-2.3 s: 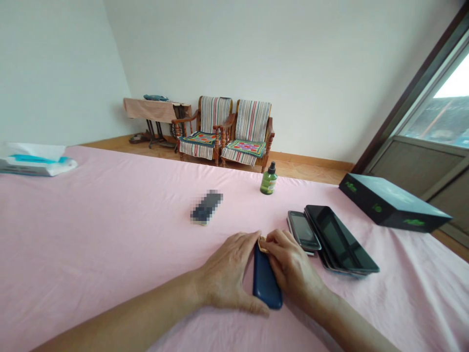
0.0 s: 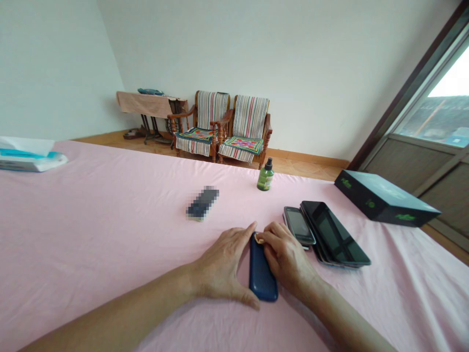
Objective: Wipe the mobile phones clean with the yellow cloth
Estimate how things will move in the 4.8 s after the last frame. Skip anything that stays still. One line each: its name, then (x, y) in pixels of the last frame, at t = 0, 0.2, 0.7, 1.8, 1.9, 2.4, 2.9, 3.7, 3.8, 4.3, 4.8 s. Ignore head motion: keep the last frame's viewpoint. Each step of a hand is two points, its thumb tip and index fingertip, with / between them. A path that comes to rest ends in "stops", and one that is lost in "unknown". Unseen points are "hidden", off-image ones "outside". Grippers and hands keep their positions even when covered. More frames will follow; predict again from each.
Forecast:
yellow cloth: (259, 238) (260, 239) (256, 258) (262, 288) (268, 291) (266, 234) (263, 238) (268, 243) (268, 244) (270, 245) (267, 241)
left hand: (261, 311)/(259, 223) (260, 313)/(260, 224) (261, 311)/(257, 220) (261, 313)/(258, 223) (261, 313)/(259, 233) (266, 307)/(264, 264) (267, 316)/(261, 276) (258, 269)/(256, 275) stops
right hand: (268, 246)/(256, 247) (269, 246)/(255, 245) (264, 262)/(253, 269) (282, 292)/(253, 311) (285, 293)/(258, 311) (273, 243)/(262, 247) (273, 249)/(259, 250) (277, 249)/(265, 252) (276, 250)/(265, 252) (276, 245)/(265, 251) (274, 242)/(263, 250)

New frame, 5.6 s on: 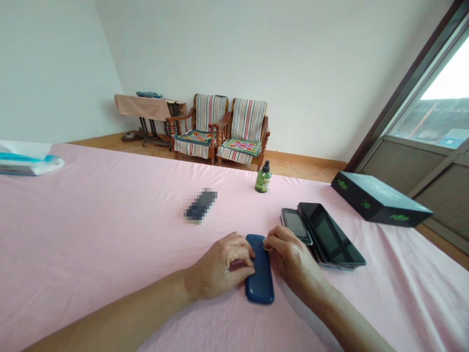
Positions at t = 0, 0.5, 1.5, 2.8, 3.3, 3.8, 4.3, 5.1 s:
yellow cloth: (267, 247) (266, 245) (257, 248) (257, 239) (255, 245) (259, 239) (261, 239) (262, 248)
right hand: (271, 243)/(265, 255) (273, 244)/(262, 251) (263, 250)/(251, 257) (262, 239)/(254, 248) (261, 243)/(252, 254) (264, 238)/(254, 246) (266, 241)/(256, 245) (270, 253)/(258, 258)

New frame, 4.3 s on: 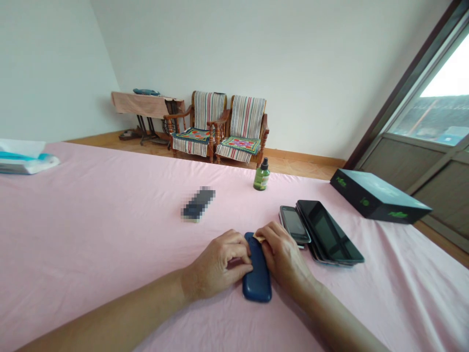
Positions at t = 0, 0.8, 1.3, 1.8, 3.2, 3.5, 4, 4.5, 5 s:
right hand: (264, 240)/(254, 243) (268, 251)/(256, 257) (265, 247)/(254, 252) (262, 244)/(253, 251) (271, 239)/(261, 245) (267, 237)/(261, 249) (262, 246)/(261, 255) (269, 239)/(261, 248) (267, 239)/(260, 246)

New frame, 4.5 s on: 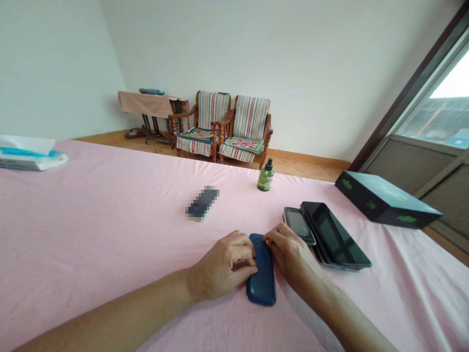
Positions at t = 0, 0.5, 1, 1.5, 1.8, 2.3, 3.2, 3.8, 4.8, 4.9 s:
yellow cloth: (267, 242) (267, 242) (268, 243) (263, 243) (266, 246) (264, 240) (262, 242) (259, 238) (257, 245) (257, 251)
left hand: (257, 268)/(253, 275) (258, 268)/(253, 275) (257, 268)/(253, 275) (256, 268)/(253, 275) (257, 268)/(254, 275) (256, 269)/(251, 263) (256, 268)/(249, 265) (255, 269)/(249, 267) (266, 318)/(256, 226) (266, 318)/(257, 228)
right hand: (273, 240)/(265, 249) (271, 240)/(264, 247) (270, 242)/(266, 250) (263, 244)/(261, 254) (269, 245)/(265, 257) (269, 237)/(260, 245) (264, 240)/(259, 251) (264, 236)/(254, 245) (259, 242)/(250, 246) (260, 248)/(250, 253)

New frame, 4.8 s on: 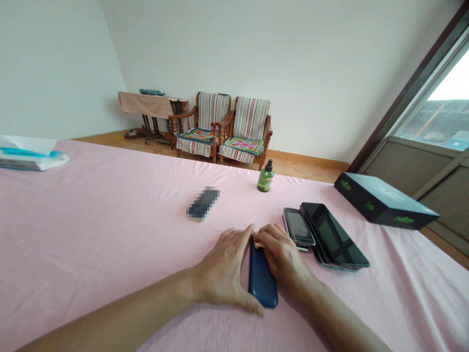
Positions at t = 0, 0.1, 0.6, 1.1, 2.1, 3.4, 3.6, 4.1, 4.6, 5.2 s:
blue keypad phone: (262, 273) (262, 273) (260, 265) (263, 272) (264, 271) (263, 273) (259, 267) (262, 263) (253, 255) (248, 254)
yellow cloth: (258, 244) (257, 251) (269, 300) (269, 242) (283, 269) (267, 264) (270, 297) (284, 283) (283, 278) (281, 263)
left hand: (266, 317)/(257, 226) (267, 317)/(258, 228) (268, 326)/(263, 237) (267, 322)/(265, 239) (266, 321)/(265, 240) (263, 320)/(262, 235) (262, 321)/(262, 235) (263, 309)/(264, 243) (263, 308)/(265, 227) (255, 297)/(256, 226)
right hand: (260, 242)/(251, 246) (260, 247)/(251, 253) (279, 312)/(261, 317) (273, 241)/(265, 248) (286, 260)/(271, 256) (271, 264)/(253, 262) (281, 298)/(258, 306) (285, 278)/(266, 272) (266, 264)/(266, 259) (280, 256)/(268, 249)

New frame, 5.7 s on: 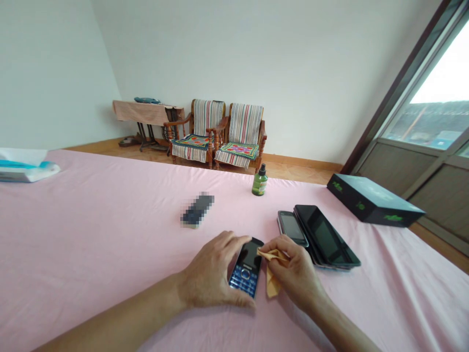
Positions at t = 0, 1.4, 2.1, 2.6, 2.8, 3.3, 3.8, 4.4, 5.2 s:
blue keypad phone: (247, 267) (292, 225) stops
yellow cloth: (273, 271) (320, 273) (316, 275) (310, 277) (310, 277) (307, 276) (306, 278) (285, 288) (257, 293)
black keypad phone: (198, 209) (198, 209) (198, 209) (199, 208) (200, 208) (237, 260) (253, 288) (256, 293) (253, 296)
left hand: (257, 310)/(255, 241) (297, 252)/(293, 201) (273, 223)/(268, 192) (202, 215)/(200, 197) (201, 213)/(200, 197) (233, 273)/(241, 234) (251, 333)/(255, 243) outside/(259, 253) outside/(255, 260)
right hand: (273, 261)/(260, 255) (321, 269)/(311, 257) (318, 272)/(306, 259) (311, 271)/(301, 261) (311, 272)/(301, 261) (308, 273)/(296, 261) (308, 273)/(295, 261) (289, 281)/(270, 273) (264, 295)/(246, 296)

